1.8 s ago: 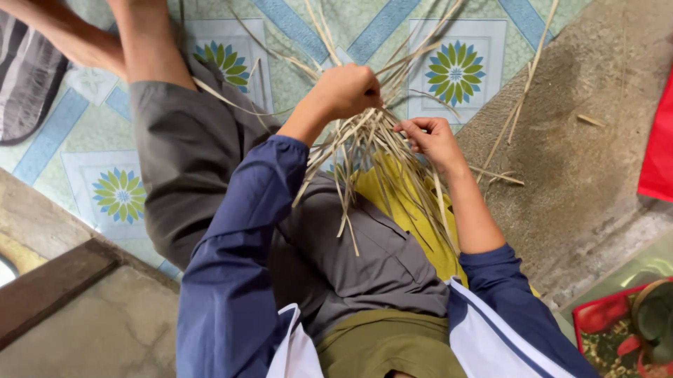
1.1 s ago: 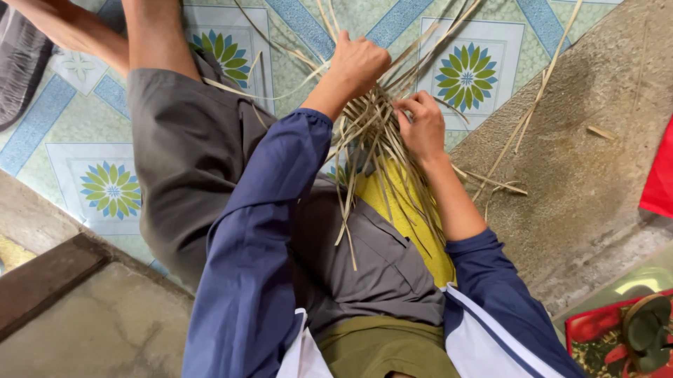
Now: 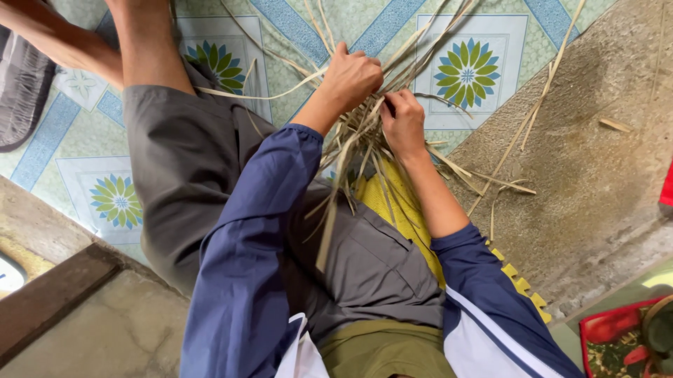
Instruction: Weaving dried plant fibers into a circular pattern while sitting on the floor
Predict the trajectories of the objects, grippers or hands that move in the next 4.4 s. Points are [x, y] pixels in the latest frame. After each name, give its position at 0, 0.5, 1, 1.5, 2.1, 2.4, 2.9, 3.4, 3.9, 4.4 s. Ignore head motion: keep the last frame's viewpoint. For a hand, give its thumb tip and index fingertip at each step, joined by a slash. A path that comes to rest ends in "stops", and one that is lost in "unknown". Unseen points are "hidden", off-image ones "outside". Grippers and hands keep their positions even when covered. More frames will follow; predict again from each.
partly woven bundle of dried plant fibers: [364, 113] [366, 114] [371, 131] [369, 127] [364, 115] [363, 121] [366, 126] [362, 127] [363, 120] [359, 112]
left hand: [376, 84]/[366, 89] [372, 90]/[371, 93] [376, 110]/[372, 110] [371, 98]/[370, 106] [383, 82]/[387, 87] [379, 89]/[379, 94] [374, 102]/[369, 105] [370, 102]/[370, 102] [382, 90]/[378, 90] [362, 73]/[365, 78]
right hand: [381, 102]/[381, 95] [381, 100]/[383, 100] [381, 100]/[388, 100] [384, 106]/[386, 103] [381, 122]/[378, 101] [382, 123]/[380, 98] [384, 120]/[385, 101] [380, 125]/[379, 106] [382, 126]/[378, 104] [375, 123]/[377, 102]

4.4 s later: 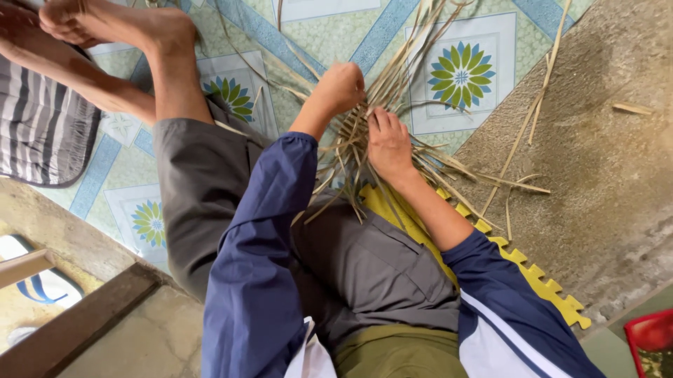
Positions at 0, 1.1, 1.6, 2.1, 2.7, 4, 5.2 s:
left hand: [355, 91]/[358, 94] [363, 108]/[372, 108] [360, 107]/[370, 108] [358, 106]/[362, 104] [360, 108]/[364, 106] [357, 111]/[361, 108] [369, 115]/[364, 117]
right hand: [370, 135]/[370, 116] [372, 118]/[373, 117] [369, 118]/[366, 113] [367, 126]/[366, 123] [360, 126]/[362, 114] [364, 114]/[362, 109] [364, 107]/[366, 104]

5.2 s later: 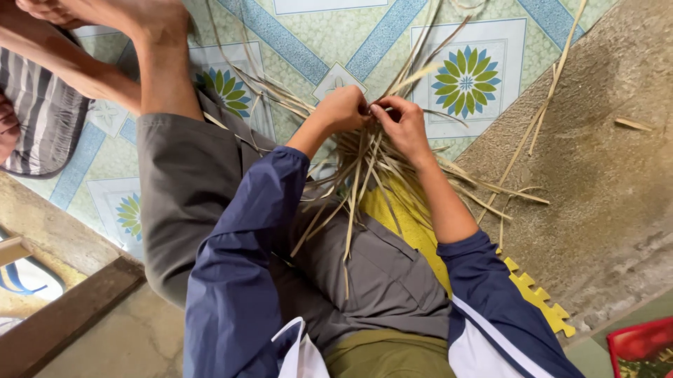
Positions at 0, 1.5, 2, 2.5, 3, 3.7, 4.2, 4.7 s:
partly woven bundle of dried plant fibers: [363, 141] [359, 146] [360, 150] [365, 151] [361, 155] [367, 152] stops
left hand: [371, 117]/[366, 119] [369, 123]/[371, 128] [370, 129]/[365, 132] [374, 132]/[372, 135] [374, 135]/[371, 139] [378, 135]/[375, 136] [375, 141]/[374, 142] [379, 147]/[375, 143]
right hand: [368, 109]/[370, 107] [371, 137]/[373, 134] [371, 147]/[381, 134] [384, 129]/[389, 129] [373, 146]/[377, 142] [387, 135]/[388, 130] [393, 136]/[394, 132] [387, 133]/[390, 132]

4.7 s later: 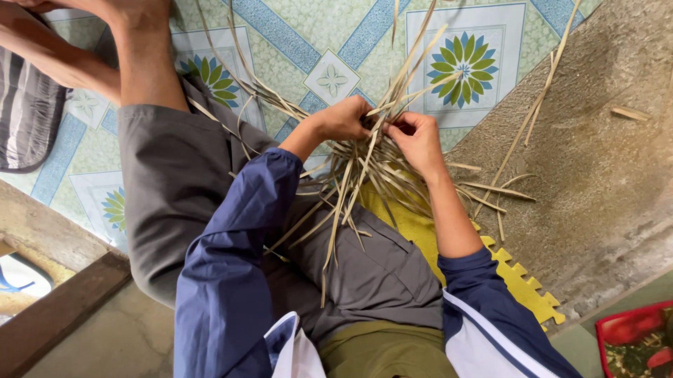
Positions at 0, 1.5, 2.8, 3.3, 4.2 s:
partly woven bundle of dried plant fibers: [364, 149] [361, 143] [376, 116] [372, 113] [365, 115]
left hand: [374, 140]/[370, 136] [382, 131]/[377, 127] [387, 94]/[388, 26] [392, 93]/[394, 68] [367, 55]/[364, 48]
right hand: [382, 125]/[385, 125] [383, 138]/[381, 130] outside [390, 123]/[403, 89] [367, 189]/[357, 184]

